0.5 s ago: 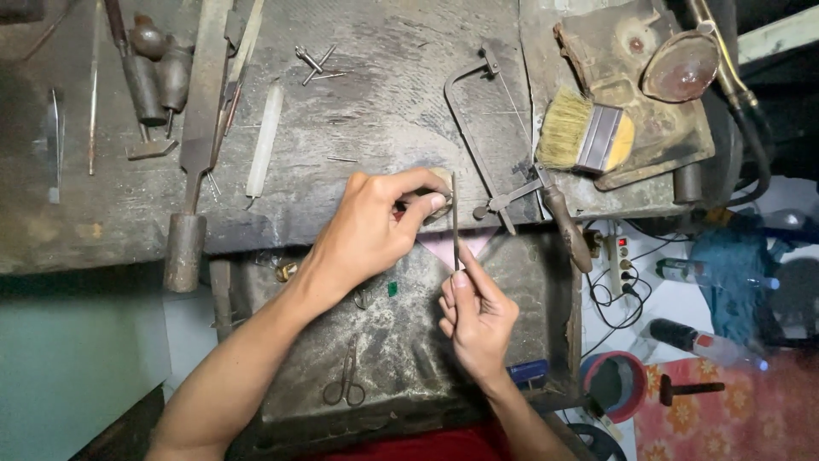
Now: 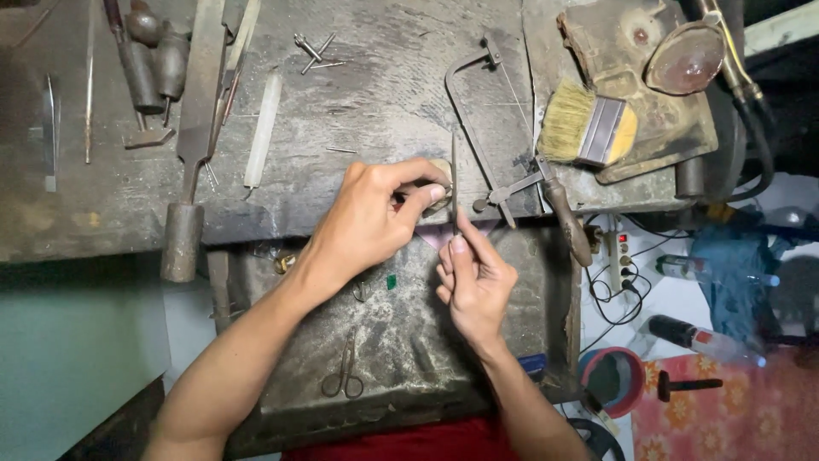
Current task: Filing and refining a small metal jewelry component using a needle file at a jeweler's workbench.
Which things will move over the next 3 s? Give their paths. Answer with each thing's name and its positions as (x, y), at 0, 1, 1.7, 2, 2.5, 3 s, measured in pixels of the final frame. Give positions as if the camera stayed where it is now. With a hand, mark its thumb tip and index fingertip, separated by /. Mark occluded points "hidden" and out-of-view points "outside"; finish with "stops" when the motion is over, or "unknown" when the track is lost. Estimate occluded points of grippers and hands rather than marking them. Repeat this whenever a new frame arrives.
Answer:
thin metal needle file: (454, 190) (455, 214) (455, 214) (455, 205) (455, 204) (454, 195)
right hand: (459, 243)/(463, 211) (458, 268)/(462, 237) (457, 264)/(460, 232) (461, 261)/(463, 226) (460, 259)/(463, 225) (459, 250)/(461, 216)

